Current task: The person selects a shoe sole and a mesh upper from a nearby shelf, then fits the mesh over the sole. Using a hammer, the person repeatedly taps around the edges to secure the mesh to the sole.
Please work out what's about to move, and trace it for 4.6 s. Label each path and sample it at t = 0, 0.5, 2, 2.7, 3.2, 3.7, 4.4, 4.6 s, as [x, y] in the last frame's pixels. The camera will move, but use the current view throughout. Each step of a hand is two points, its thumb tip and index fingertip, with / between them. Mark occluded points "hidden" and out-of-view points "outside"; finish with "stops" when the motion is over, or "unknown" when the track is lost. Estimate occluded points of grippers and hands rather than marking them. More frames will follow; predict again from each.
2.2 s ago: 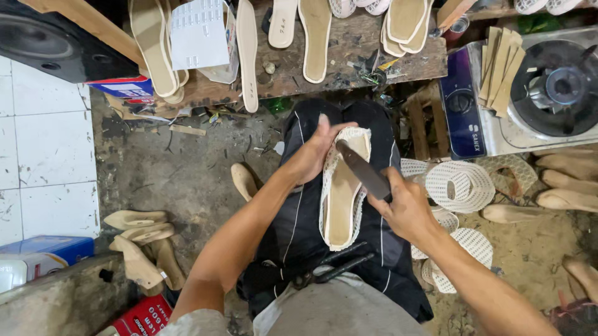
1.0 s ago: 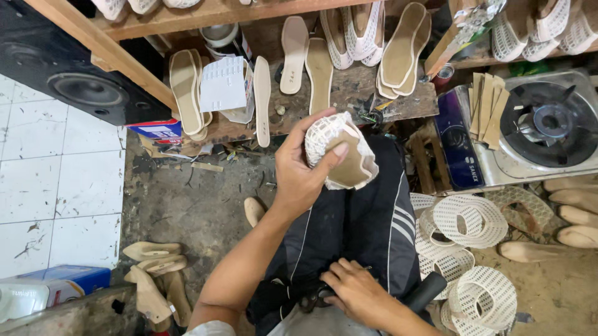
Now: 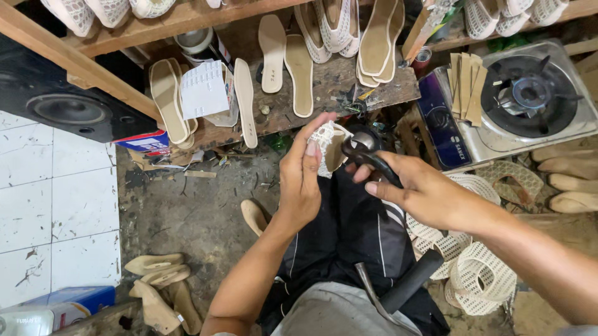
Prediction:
white mesh shoe on a wooden last: [330, 147] [329, 147] [323, 148] [318, 149] [327, 157] [319, 151] stops
dark metal pincers: [372, 159] [353, 147] [343, 154] [334, 158] [363, 174] [325, 171] [321, 177] [319, 184]
left hand: [313, 144]/[325, 115] [315, 139]/[329, 113] [313, 141]/[307, 90] [309, 138]/[306, 97] [315, 161]/[314, 110] [304, 150]/[305, 115] [301, 159]/[306, 132] [299, 161]/[306, 142]
right hand: [367, 191]/[360, 182] [365, 172]/[373, 152] [358, 181]/[356, 168] [333, 167]/[344, 154] [343, 185]/[351, 190] [326, 189]/[339, 177] [315, 194]/[328, 187] [315, 202]/[330, 193]

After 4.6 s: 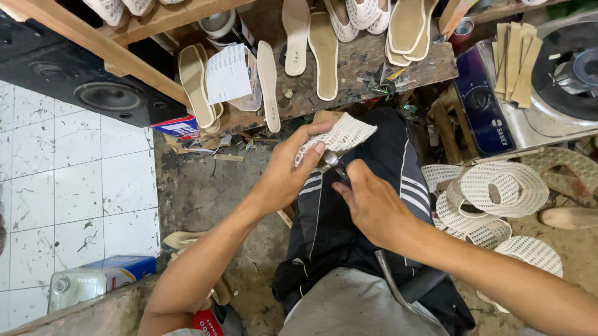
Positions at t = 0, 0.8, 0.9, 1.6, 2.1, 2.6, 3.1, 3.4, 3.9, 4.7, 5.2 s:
white mesh shoe on a wooden last: [338, 136] [334, 143] [333, 143] [330, 149] [374, 147] [382, 147] [382, 138] [381, 137] [376, 136] [362, 188] [361, 195]
black-handled cobbler's hammer: [419, 286] [419, 286] [419, 286] [419, 286] [412, 292] [422, 225] [359, 182] [363, 183] [347, 189] [586, 237] [503, 206]
dark metal pincers: [340, 170] [331, 183] [335, 185] [321, 197] [330, 270] stops
left hand: [320, 146]/[328, 126] [312, 165]/[318, 140] [310, 167]/[315, 141] [300, 174]/[306, 145] [332, 164]/[342, 140] [352, 174]/[356, 140] [351, 178]/[351, 139] [353, 180]/[353, 140] [346, 178]/[345, 137] [351, 117]/[383, 146] [347, 123]/[380, 151]
right hand: [336, 188]/[352, 179] [328, 201]/[342, 195] [329, 204]/[339, 199] [316, 221]/[324, 213] [450, 294]/[423, 261] [412, 226]/[412, 204] [383, 198]/[390, 189] [383, 194]/[390, 190] [380, 200]/[385, 186] [554, 257]/[520, 216] [457, 225]/[445, 195]

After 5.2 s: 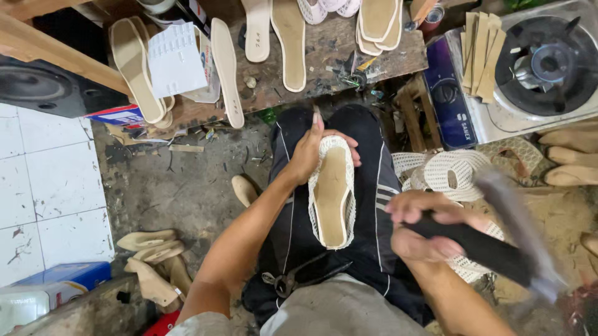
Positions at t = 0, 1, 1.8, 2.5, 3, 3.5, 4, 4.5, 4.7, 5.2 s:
white mesh shoe on a wooden last: [332, 192] [332, 198] [335, 198] [326, 196] [376, 154] [343, 160] [336, 182] stops
black-handled cobbler's hammer: [495, 248] [389, 194] [396, 160] [389, 287] [392, 293] stops
left hand: [316, 117]/[350, 145] [322, 119]/[354, 148] [321, 122]/[352, 147] [326, 172]/[325, 147] [323, 163]/[329, 116] [327, 181]/[332, 165] [344, 183]/[331, 123] [339, 172]/[336, 130] [340, 167]/[340, 125] [344, 171]/[337, 129]
right hand: [432, 236]/[419, 202] [376, 218]/[374, 212] [381, 194]/[385, 183] [409, 252]/[410, 246] [394, 212]/[398, 175] [344, 237]/[348, 250] [331, 174]/[339, 126] [329, 164]/[341, 131] [336, 158]/[344, 126] [341, 149]/[345, 139]

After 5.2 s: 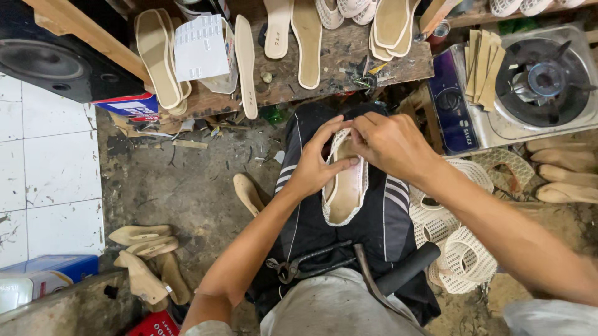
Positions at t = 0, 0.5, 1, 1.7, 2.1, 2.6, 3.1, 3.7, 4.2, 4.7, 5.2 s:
white mesh shoe on a wooden last: [345, 177] [358, 102] [363, 108] [375, 103] [370, 105] [354, 100] [343, 127] [333, 178] [362, 179] [363, 171] [372, 183]
dark metal pincers: [309, 263] [305, 266] [304, 259] [407, 141] [399, 113] [370, 105] [325, 263] stops
left hand: [354, 164]/[350, 123] [368, 127]/[358, 57] [373, 113]/[375, 56] [375, 116]/[388, 64] [369, 110]/[386, 58] [352, 101]/[361, 51] [346, 142]/[351, 99] [350, 200]/[315, 138] [366, 202]/[375, 157] [366, 192]/[372, 141] [362, 202]/[374, 139]
right hand: [355, 140]/[360, 130] [313, 282]/[313, 262] [309, 268]/[312, 254] [393, 171]/[380, 150] [397, 140]/[406, 138] [368, 122]/[380, 115] [356, 197]/[369, 173] [354, 210]/[362, 185] [393, 178]/[389, 156] [392, 160]/[380, 142] [396, 161]/[375, 148]

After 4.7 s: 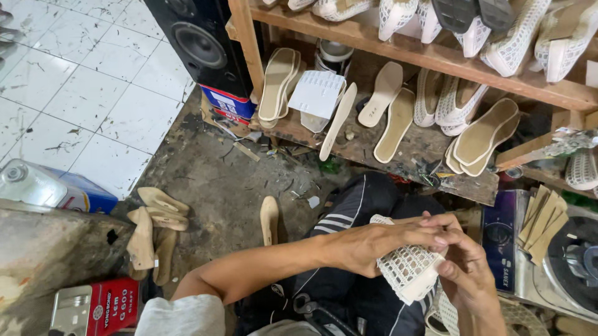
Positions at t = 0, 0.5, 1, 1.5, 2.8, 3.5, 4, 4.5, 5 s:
white mesh shoe on a wooden last: [409, 261] [414, 278] [375, 296] [375, 275] [366, 282] [403, 249] [395, 250] [369, 221] [358, 209]
left hand: [403, 282]/[435, 242] [397, 288]/[437, 241] [366, 299]/[402, 259] [384, 261]/[399, 230] [380, 272]/[388, 244] [389, 269]/[409, 215] [391, 264]/[420, 218] [338, 195]/[347, 189] [318, 176]/[331, 181]
right hand: [441, 266]/[434, 245] [445, 269]/[428, 247] [400, 271]/[383, 268] [387, 257]/[401, 234] [383, 258]/[374, 251] [397, 281]/[428, 237] [384, 262]/[425, 229] [364, 233]/[386, 203] [370, 231]/[368, 189]

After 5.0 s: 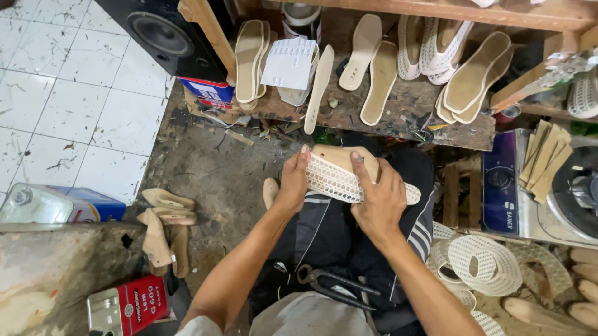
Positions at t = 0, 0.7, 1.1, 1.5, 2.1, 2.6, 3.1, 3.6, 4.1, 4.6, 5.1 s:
white mesh shoe on a wooden last: [350, 175] [385, 172] [390, 175] [389, 175] [383, 178] [380, 206] [386, 199] [385, 171] [384, 182] [385, 181] [389, 181]
dark metal pincers: [333, 284] [319, 289] [369, 238] [373, 217] [356, 252] [351, 284] [351, 284] [351, 284] [350, 265] [369, 219] [365, 215]
left hand: [306, 149]/[320, 151] [349, 183]/[355, 161] [356, 188]/[365, 168] [355, 193]/[367, 173] [355, 199]/[355, 160] [386, 230]/[389, 187] [383, 221]/[393, 177] [368, 181]/[343, 146] [350, 192]/[362, 174] [351, 195]/[364, 180] [358, 195]/[370, 169]
right hand: [365, 196]/[355, 154] [323, 284]/[331, 268] [363, 238]/[361, 237] [363, 228]/[364, 215] [353, 263]/[355, 252] [371, 244]/[420, 206] [383, 229]/[440, 202] [358, 260]/[364, 251] [340, 277]/[345, 268] [357, 229]/[364, 222] [359, 221]/[369, 218]

